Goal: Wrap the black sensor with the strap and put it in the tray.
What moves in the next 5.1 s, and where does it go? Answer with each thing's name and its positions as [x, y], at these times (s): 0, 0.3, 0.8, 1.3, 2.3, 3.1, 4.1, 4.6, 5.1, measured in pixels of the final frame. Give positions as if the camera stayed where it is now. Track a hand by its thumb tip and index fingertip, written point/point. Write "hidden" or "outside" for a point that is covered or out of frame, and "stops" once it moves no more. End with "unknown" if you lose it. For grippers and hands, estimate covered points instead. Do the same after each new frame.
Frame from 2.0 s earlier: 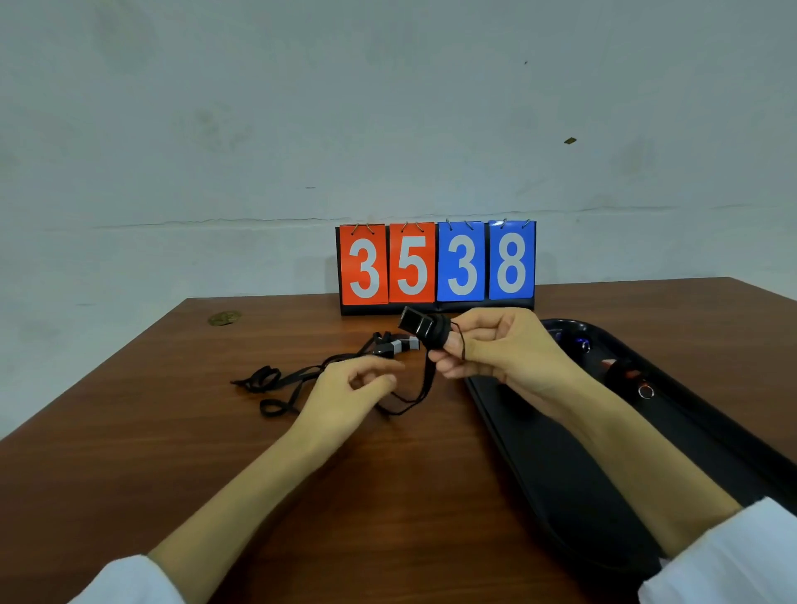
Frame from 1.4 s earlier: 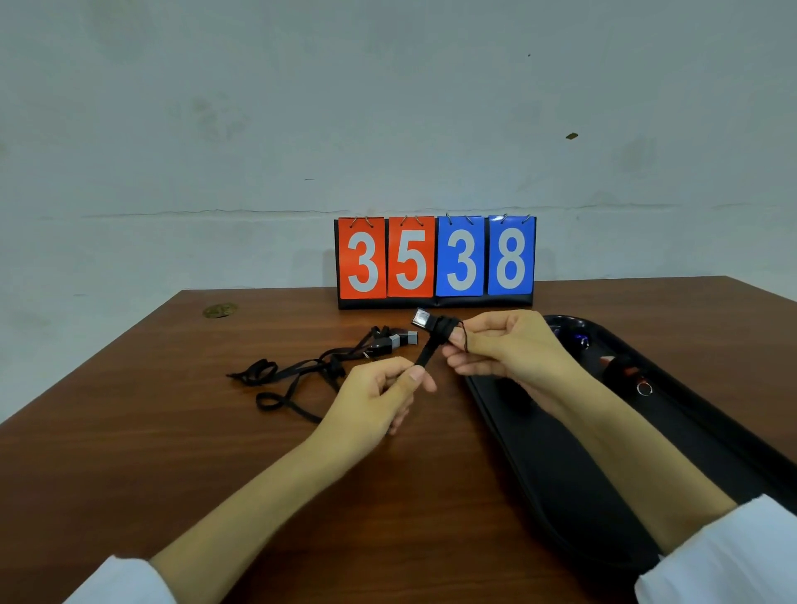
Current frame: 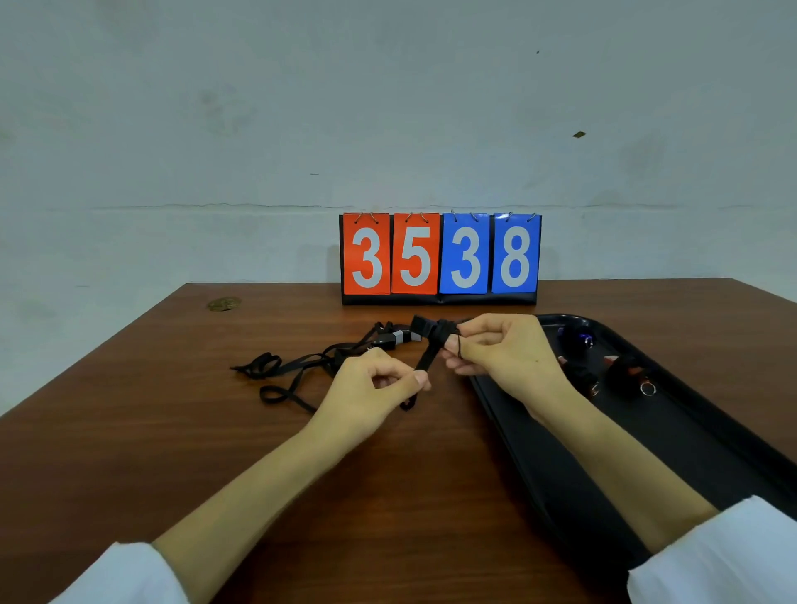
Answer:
all-black whistle-like sensor with strap: [435, 330] [435, 351] [415, 380] [406, 385] [432, 374] [594, 449] [578, 452] stops
left hand: [426, 372]/[433, 383] [428, 357]/[434, 373] [413, 364]/[426, 351] [411, 369]/[417, 372] [432, 375]/[439, 365] [579, 441]/[585, 433] [499, 412]/[517, 403] [541, 454]/[560, 458] [581, 424]/[586, 428]
right hand: [445, 343]/[447, 336] [437, 362]/[441, 353] [422, 386]/[422, 379] [418, 385]/[406, 356] [444, 368]/[438, 367] [579, 445]/[580, 417] [564, 420]/[569, 411] [559, 446]/[558, 420] [567, 460]/[625, 343]

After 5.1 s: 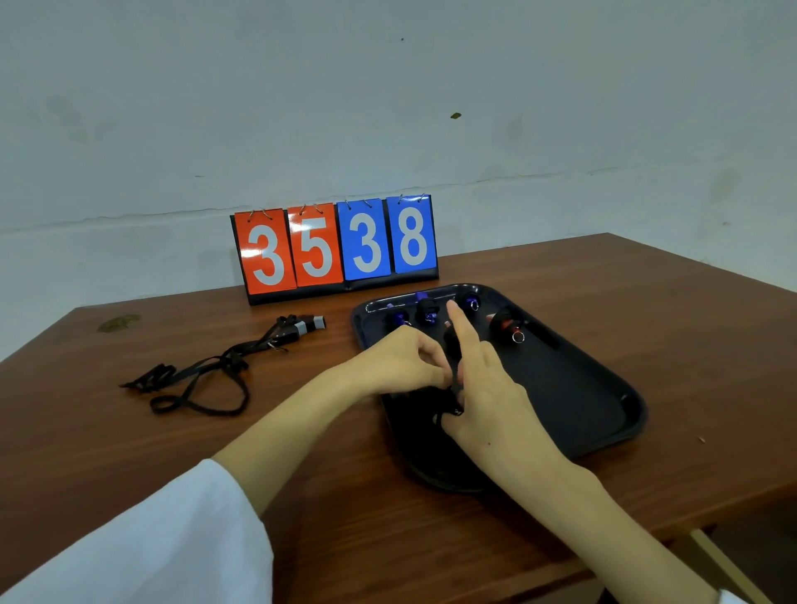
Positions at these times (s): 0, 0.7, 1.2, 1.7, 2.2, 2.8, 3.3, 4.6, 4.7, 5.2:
all-black whistle-like sensor with strap: [441, 401] [435, 402] [449, 365] [454, 371] [441, 403] [432, 383] [430, 379] [426, 381] [427, 380] [418, 387]
left hand: [451, 376]/[455, 378] [435, 379]/[438, 372] [448, 339]/[465, 362] [443, 347]/[459, 364] [443, 369]/[440, 386] [354, 326]/[351, 336] [415, 356]/[424, 361] [434, 355]/[429, 361] [432, 353]/[430, 357] [432, 351]/[423, 366]
right hand: [438, 408]/[456, 297] [438, 411]/[438, 340] [467, 382]/[460, 352] [459, 387]/[463, 364] [444, 395]/[445, 369] [442, 390]/[451, 375] [423, 384]/[448, 375] [441, 396]/[440, 367] [440, 389]/[447, 368] [436, 398]/[431, 392]

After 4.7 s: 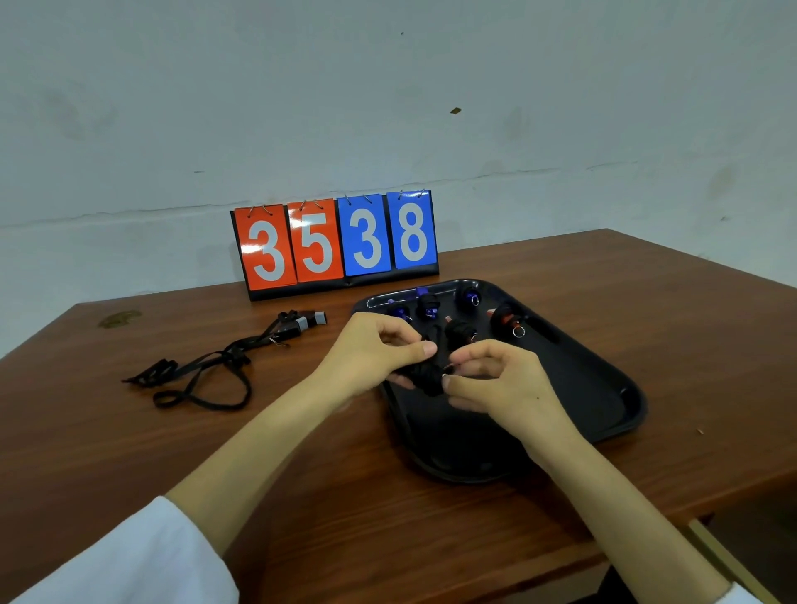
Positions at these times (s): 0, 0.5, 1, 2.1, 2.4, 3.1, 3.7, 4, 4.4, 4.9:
all-black whistle-like sensor with strap: [427, 374] [418, 381] [437, 356] [456, 348] [442, 368] [444, 393] stops
gray-tipped black sensor with strap: [290, 329] [290, 329] [290, 329] [290, 329] [290, 329] [290, 329] [290, 329] [290, 319] [267, 291] [263, 239]
left hand: [432, 347]/[430, 351] [432, 346]/[423, 360] [437, 346]/[449, 345] [448, 335]/[455, 341] [428, 358]/[435, 365] [440, 375]/[447, 363] [282, 318]/[285, 307] [302, 321]/[287, 307] [279, 291]/[271, 283] [306, 249]/[290, 196]
right hand: [440, 383]/[447, 362] [437, 391]/[431, 385] [465, 371]/[450, 362] [475, 360]/[472, 349] [459, 376]/[459, 356] [448, 400]/[445, 365] [439, 328]/[420, 323] [347, 323]/[331, 319] [346, 294]/[336, 293] [278, 228]/[276, 245]

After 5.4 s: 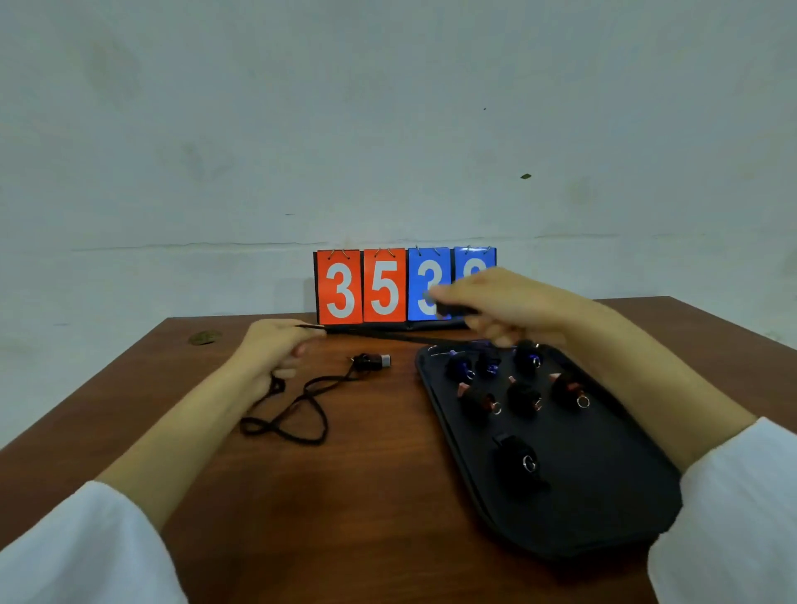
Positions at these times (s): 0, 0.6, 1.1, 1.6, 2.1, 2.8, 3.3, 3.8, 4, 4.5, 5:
gray-tipped black sensor with strap: [453, 305] [384, 300] [400, 353] [372, 413] [375, 362] [367, 432] [384, 396] [389, 377] [394, 365] [396, 384] [371, 431]
left hand: [319, 330]/[322, 333] [373, 389]/[391, 337] [391, 406]/[394, 397] [369, 375]/[385, 358] [381, 380]/[397, 385] [318, 324]/[377, 348] [336, 398]/[337, 397] [386, 384]/[402, 400] [387, 391]/[404, 403] [392, 386]/[405, 399] [326, 378]/[362, 369]
right hand: [424, 293]/[450, 315] [390, 313]/[380, 304] [414, 359]/[409, 331] [397, 414]/[390, 407] [401, 372]/[392, 361] [388, 434]/[379, 424] [410, 406]/[392, 398] [416, 386]/[406, 380] [417, 373]/[410, 367] [411, 387]/[410, 376] [400, 433]/[384, 424]

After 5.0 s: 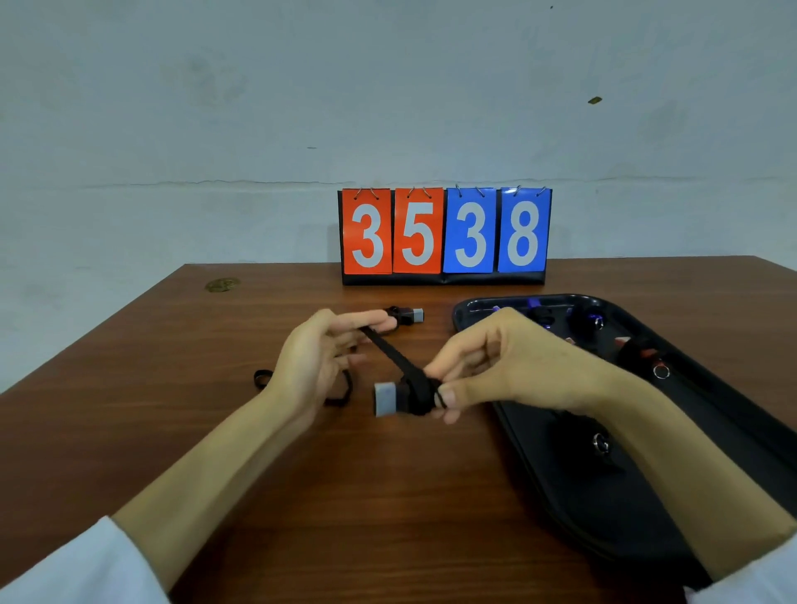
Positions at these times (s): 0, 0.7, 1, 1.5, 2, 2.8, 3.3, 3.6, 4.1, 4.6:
gray-tipped black sensor with strap: [408, 396] [456, 291] [452, 324] [408, 394] [429, 319] [428, 333] [417, 356] [418, 368] [402, 388] [398, 388]
left hand: [349, 330]/[391, 320] [436, 375]/[439, 395] [449, 367]/[447, 379] [391, 320]/[425, 336] [421, 360]/[430, 359] [421, 340]/[423, 322] [407, 346]/[429, 322] [423, 353]/[437, 339] [414, 360]/[420, 346] [414, 360]/[423, 369]
right hand: [440, 399]/[419, 387] [477, 306]/[475, 291] [460, 331]/[460, 313] [427, 394]/[416, 381] [453, 335]/[442, 321] [431, 344]/[431, 320] [428, 362]/[426, 356] [425, 373]/[423, 368] [421, 389]/[411, 379] [419, 388]/[413, 347]

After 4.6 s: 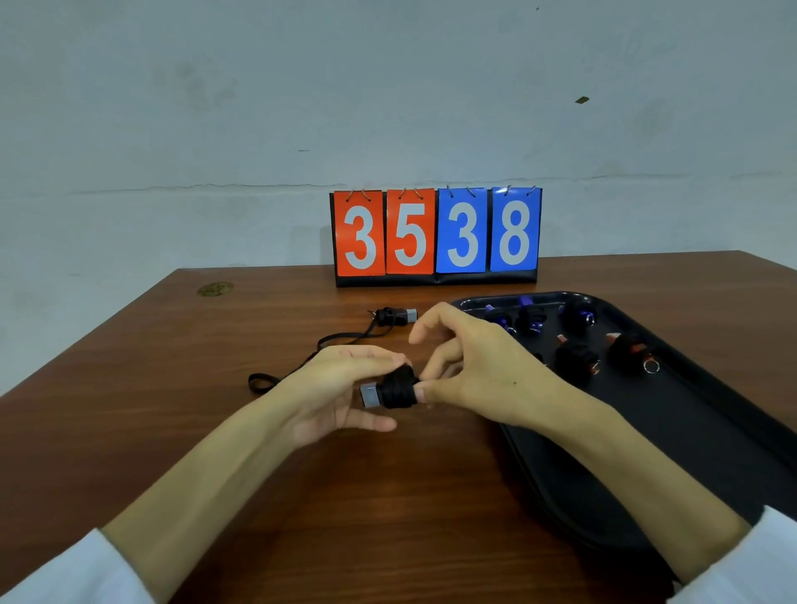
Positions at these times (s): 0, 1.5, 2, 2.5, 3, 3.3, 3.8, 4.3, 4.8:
gray-tipped black sensor with strap: [392, 389] [658, 369] [680, 417] [656, 429] [651, 428] [645, 428] [635, 429] stops
gray-tipped black sensor with strap: [396, 316] [396, 316] [396, 316] [396, 316] [396, 316] [396, 316] [396, 300] [423, 295] [449, 308]
left hand: [408, 361]/[418, 369] [650, 367]/[656, 357] [677, 413]/[665, 414] [660, 411]/[627, 415] [554, 285]/[552, 301] [386, 312]/[380, 291] [397, 302]/[387, 302] [307, 319]/[328, 300] [267, 304]/[288, 300]
right hand: [413, 389]/[406, 348] [650, 400]/[667, 358] [657, 424]/[678, 386] [632, 425]/[650, 412] [631, 425]/[646, 376] [573, 368]/[569, 337] [413, 306]/[425, 290] [420, 268]/[402, 279] [404, 307]/[421, 319]

